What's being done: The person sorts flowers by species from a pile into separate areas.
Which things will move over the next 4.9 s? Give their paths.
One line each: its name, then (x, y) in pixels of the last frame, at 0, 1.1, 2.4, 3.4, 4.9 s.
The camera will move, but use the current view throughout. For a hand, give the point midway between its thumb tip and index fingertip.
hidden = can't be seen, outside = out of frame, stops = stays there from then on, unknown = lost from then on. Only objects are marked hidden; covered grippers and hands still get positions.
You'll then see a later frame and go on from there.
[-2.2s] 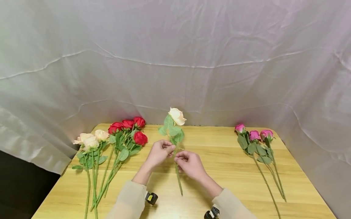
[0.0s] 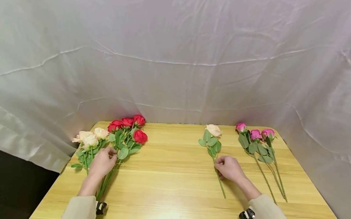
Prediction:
red rose: (126, 153) (128, 156) (135, 157) (150, 141) (167, 136)
red rose: (131, 137) (131, 137) (131, 137) (139, 133) (147, 139)
left hand: (117, 154) (126, 160) (132, 161) (150, 142) (158, 144)
right hand: (217, 165) (212, 154) (181, 153) (173, 154) (165, 153)

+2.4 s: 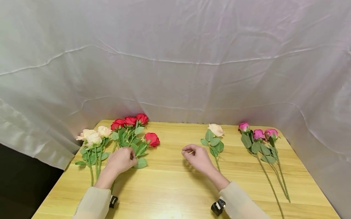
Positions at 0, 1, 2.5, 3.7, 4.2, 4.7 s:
red rose: (138, 155) (153, 140) (170, 135) (200, 141) (203, 148) (201, 148)
red rose: (135, 136) (141, 132) (150, 138) (149, 147) stops
left hand: (134, 159) (153, 141) (161, 143) (148, 152) (148, 155) (146, 156)
right hand: (183, 152) (175, 152) (167, 152) (203, 157) (209, 163) (205, 163)

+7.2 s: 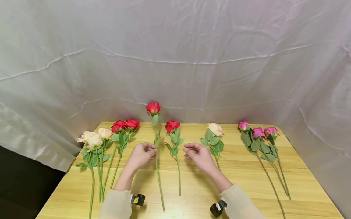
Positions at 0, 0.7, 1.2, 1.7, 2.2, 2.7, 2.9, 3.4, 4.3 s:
red rose: (156, 143) (167, 135) (174, 134) (177, 134) (181, 144) (185, 149) (185, 149) (184, 150) (185, 140)
left hand: (157, 150) (169, 146) (173, 144) (170, 142) (144, 141) (125, 151) (123, 155) (119, 160) (123, 161)
right hand: (186, 148) (173, 157) (173, 157) (174, 158) (178, 163) (181, 166) (182, 166) (181, 167) (185, 156)

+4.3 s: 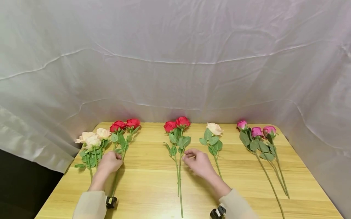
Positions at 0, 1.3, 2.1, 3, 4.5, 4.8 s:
red rose: (125, 148) (158, 134) (158, 131) (171, 139) (174, 149) (175, 147)
left hand: (121, 161) (156, 148) (157, 147) (130, 146) (111, 160) (110, 161)
right hand: (184, 156) (160, 140) (158, 138) (171, 146) (177, 158) (178, 155)

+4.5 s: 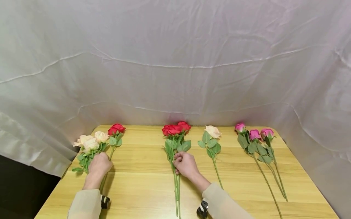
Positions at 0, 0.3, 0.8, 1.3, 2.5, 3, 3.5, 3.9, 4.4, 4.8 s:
red rose: (172, 152) (175, 142) stops
red rose: (114, 148) (113, 149) (113, 148) (115, 145) (140, 133) (146, 134) (153, 132) (156, 140) (160, 152) (162, 153)
left hand: (109, 163) (108, 164) (110, 162) (114, 158) (140, 146) (147, 147) (145, 146) (132, 146) (115, 153) (107, 155)
right hand: (175, 161) (176, 158) (179, 147) (173, 142) (144, 138) (146, 138) (151, 137) (156, 146) (160, 153) (162, 153)

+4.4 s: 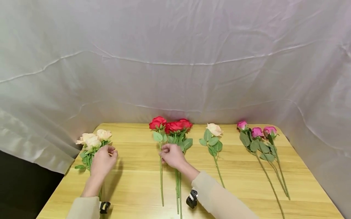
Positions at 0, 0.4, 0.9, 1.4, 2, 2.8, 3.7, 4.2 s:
cream rose: (94, 151) (94, 151) (94, 151) (94, 151) (103, 148) (102, 140) (123, 128) (132, 126)
left hand: (117, 151) (109, 153) (103, 160) (103, 163) (104, 163) (106, 155) (131, 136) (140, 136)
right hand: (161, 151) (163, 151) (164, 153) (164, 154) (165, 155) (164, 148) (148, 142) (144, 148)

